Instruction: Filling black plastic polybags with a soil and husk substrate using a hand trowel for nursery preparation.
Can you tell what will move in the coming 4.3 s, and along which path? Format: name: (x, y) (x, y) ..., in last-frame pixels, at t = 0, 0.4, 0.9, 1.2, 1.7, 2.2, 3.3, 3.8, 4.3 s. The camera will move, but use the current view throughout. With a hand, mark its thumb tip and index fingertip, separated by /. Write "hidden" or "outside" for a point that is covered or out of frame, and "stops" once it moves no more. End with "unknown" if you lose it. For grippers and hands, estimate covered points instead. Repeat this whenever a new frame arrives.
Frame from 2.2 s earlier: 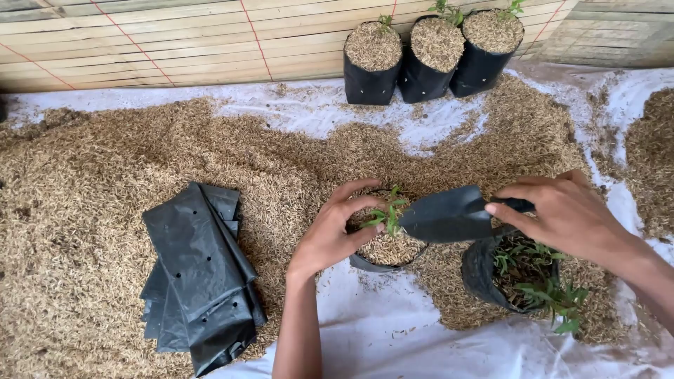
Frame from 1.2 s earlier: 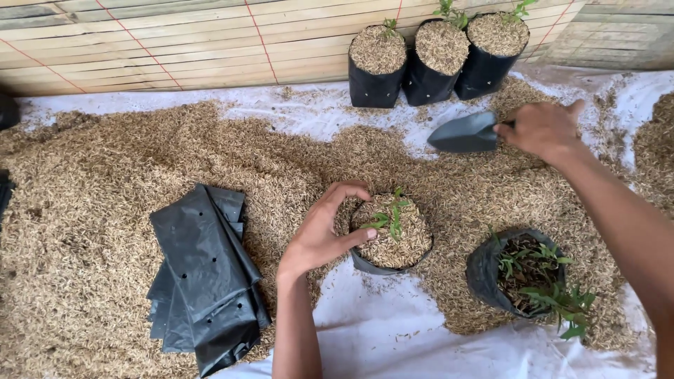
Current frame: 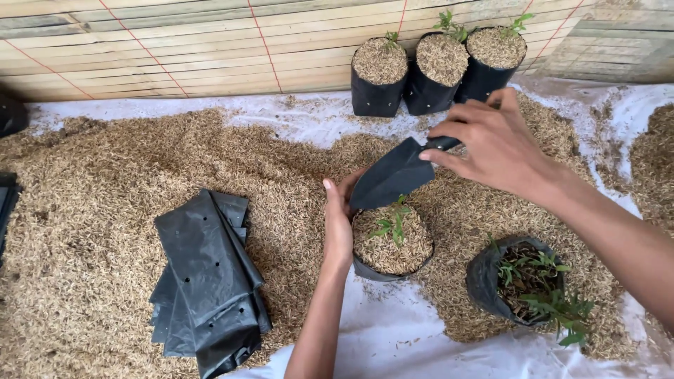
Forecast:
black hand trowel: (402, 168) (398, 188) (461, 208) (465, 235) (434, 258) (466, 219) (373, 209) (427, 119) (376, 155)
left hand: (324, 182)/(365, 169) (311, 185)/(345, 164) (352, 207)/(368, 186) (374, 213)/(364, 184) (364, 198)/(385, 189) (353, 197)/(382, 188) (288, 178)/(317, 159) stops
right hand: (426, 159)/(435, 140) (426, 178)/(433, 170) (488, 203)/(495, 198) (499, 230)/(506, 220) (462, 255)/(469, 246) (498, 213)/(499, 203) (393, 192)/(393, 179) (454, 135)/(460, 132) (390, 164)/(387, 159)

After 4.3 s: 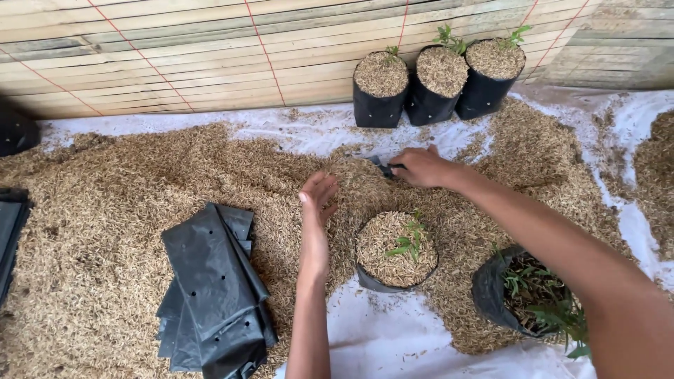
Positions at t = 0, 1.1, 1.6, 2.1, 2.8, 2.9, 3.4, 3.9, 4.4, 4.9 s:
black hand trowel: (379, 165) (431, 168) (500, 219) (462, 238) (479, 228) (483, 227) (434, 332) (409, 264) (408, 294) (432, 264)
husk-filled polybag with seedling: (396, 252) (401, 255) (399, 254) (391, 261) (393, 252) (390, 251) (350, 234) (336, 236) (326, 233) (347, 238)
left hand: (296, 190)/(325, 173) (375, 218)/(395, 203) (374, 273)/(383, 206) (379, 260)/(381, 218) (403, 288)/(342, 220) (402, 288)/(342, 221) (372, 276)/(284, 215) (360, 274)/(266, 218) (350, 270)/(256, 220) (367, 276)/(284, 219)
right hand: (394, 174)/(390, 170) (455, 163)/(450, 143) (544, 224)/(543, 217) (491, 235)/(527, 244) (518, 232)/(516, 231) (523, 236)/(524, 237) (481, 378)/(475, 347) (426, 299)/(433, 277) (441, 332)/(436, 308) (448, 305)/(449, 284)

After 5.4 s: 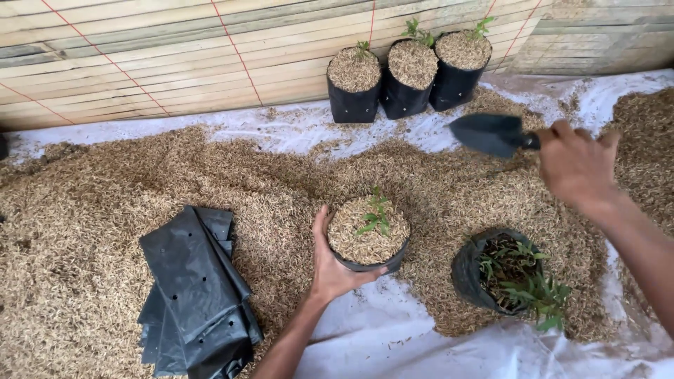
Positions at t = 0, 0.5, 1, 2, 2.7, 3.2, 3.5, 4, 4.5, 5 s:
black hand trowel: (497, 136) (495, 119) (447, 130) (350, 137) (424, 129) (380, 149) (456, 131) (455, 179) (430, 173) (433, 173)
left hand: (383, 268)/(321, 207) (389, 276)/(332, 210) (353, 264)/(335, 203) (330, 206)/(373, 191) (333, 210)/(374, 193) (325, 214)/(372, 192) (339, 242)/(355, 185) (384, 281)/(337, 198) (384, 282)/(339, 203) (391, 273)/(337, 217)
right hand: (554, 164)/(536, 144) (546, 128)/(527, 112) (484, 132)/(476, 120) (375, 145)/(374, 141) (449, 127)/(458, 130) (406, 139)/(406, 131) (487, 128)/(498, 129) (485, 190)/(494, 195) (459, 207)/(458, 194) (410, 263)/(409, 223)

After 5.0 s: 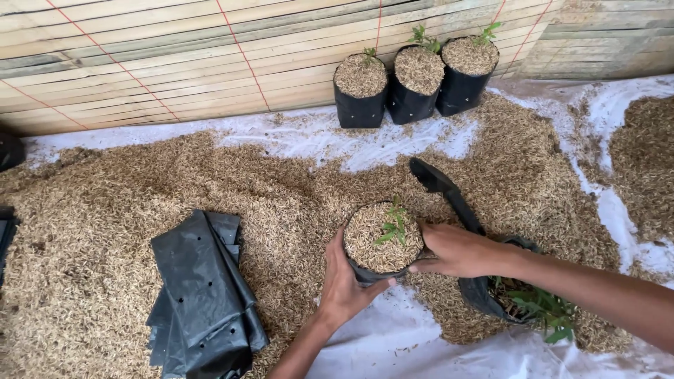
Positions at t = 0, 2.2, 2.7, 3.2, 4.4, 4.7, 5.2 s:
husk-filled polybag with seedling: (382, 241) (307, 85) (304, 80) (313, 78) (320, 93) stops
empty black polybag: (199, 276) (199, 276) (199, 276) (199, 276) (192, 276) (193, 273) (219, 270)
left hand: (395, 282)/(341, 225) (308, 119)/(292, 106) (294, 122)/(323, 92) (315, 116)/(313, 69) (182, 237)/(175, 221) (171, 227)/(166, 215) (191, 218)/(185, 207)
right hand: (414, 272)/(413, 231) (303, 128)/(315, 92) (263, 126)/(280, 85) (260, 127)/(270, 94) (397, 259)/(388, 237) (402, 254)/(396, 231) (407, 251)/(401, 228)

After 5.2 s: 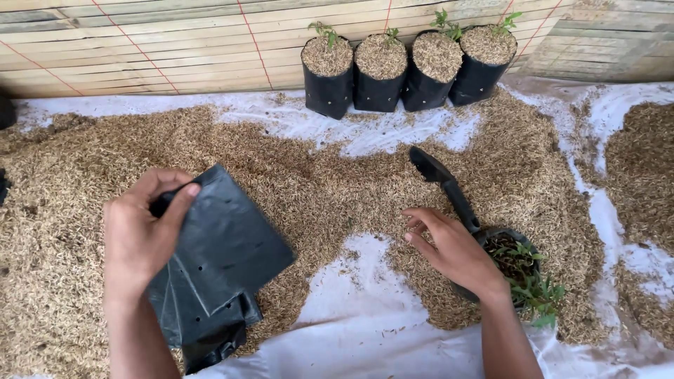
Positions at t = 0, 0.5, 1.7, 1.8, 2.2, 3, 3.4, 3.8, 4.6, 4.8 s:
empty black polybag: (230, 238) (370, 197) (396, 260) (396, 261) (406, 253) (397, 269) (387, 240) (391, 237) (378, 237) (369, 234)
left hand: (193, 191)/(188, 179) (312, 188)/(305, 164) (382, 231)/(387, 225) (381, 228)/(386, 222) (390, 237)/(392, 233) (380, 245)/(385, 232) (331, 238)/(351, 216) (363, 248)/(369, 220) (340, 239)/(348, 216) (332, 238)/(339, 214)
right hand: (405, 238)/(400, 214) (409, 227)/(401, 207) (416, 273)/(393, 261) (426, 278)/(394, 258) (412, 265)/(396, 263) (383, 275)/(374, 268) (401, 260)/(397, 250) (419, 234)/(411, 227) (453, 264)/(439, 237) (450, 254)/(427, 238)

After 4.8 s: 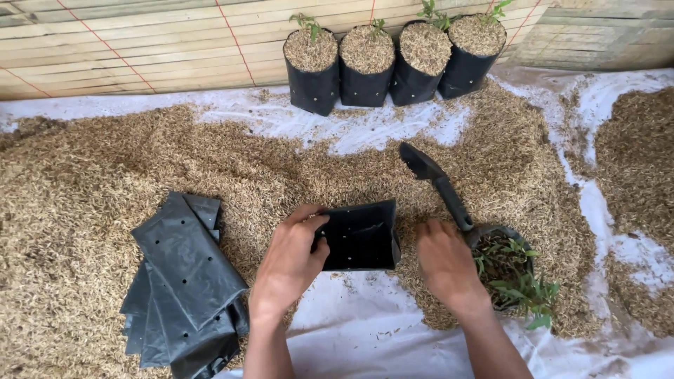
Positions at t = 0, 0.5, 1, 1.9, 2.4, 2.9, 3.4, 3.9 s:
black hand trowel: (432, 172) (432, 172) (432, 172) (431, 172) (455, 142) (436, 143) (435, 134) (413, 170)
empty black polybag: (358, 237) (358, 238) (360, 241) (377, 236) (377, 245) (379, 234) stops
left hand: (320, 243)/(327, 216) (322, 247)/(328, 215) (324, 246)/(330, 215) (366, 276)/(356, 226) (355, 287)/(350, 250) (353, 259)/(356, 249) (354, 257)/(363, 244) (362, 253)/(364, 239)
right hand: (442, 253)/(418, 237) (476, 295)/(450, 255) (500, 245)/(482, 231) (457, 210)/(460, 187) (493, 143)/(496, 136) (469, 148)/(461, 143) (460, 129)/(482, 138) (438, 166)/(455, 148)

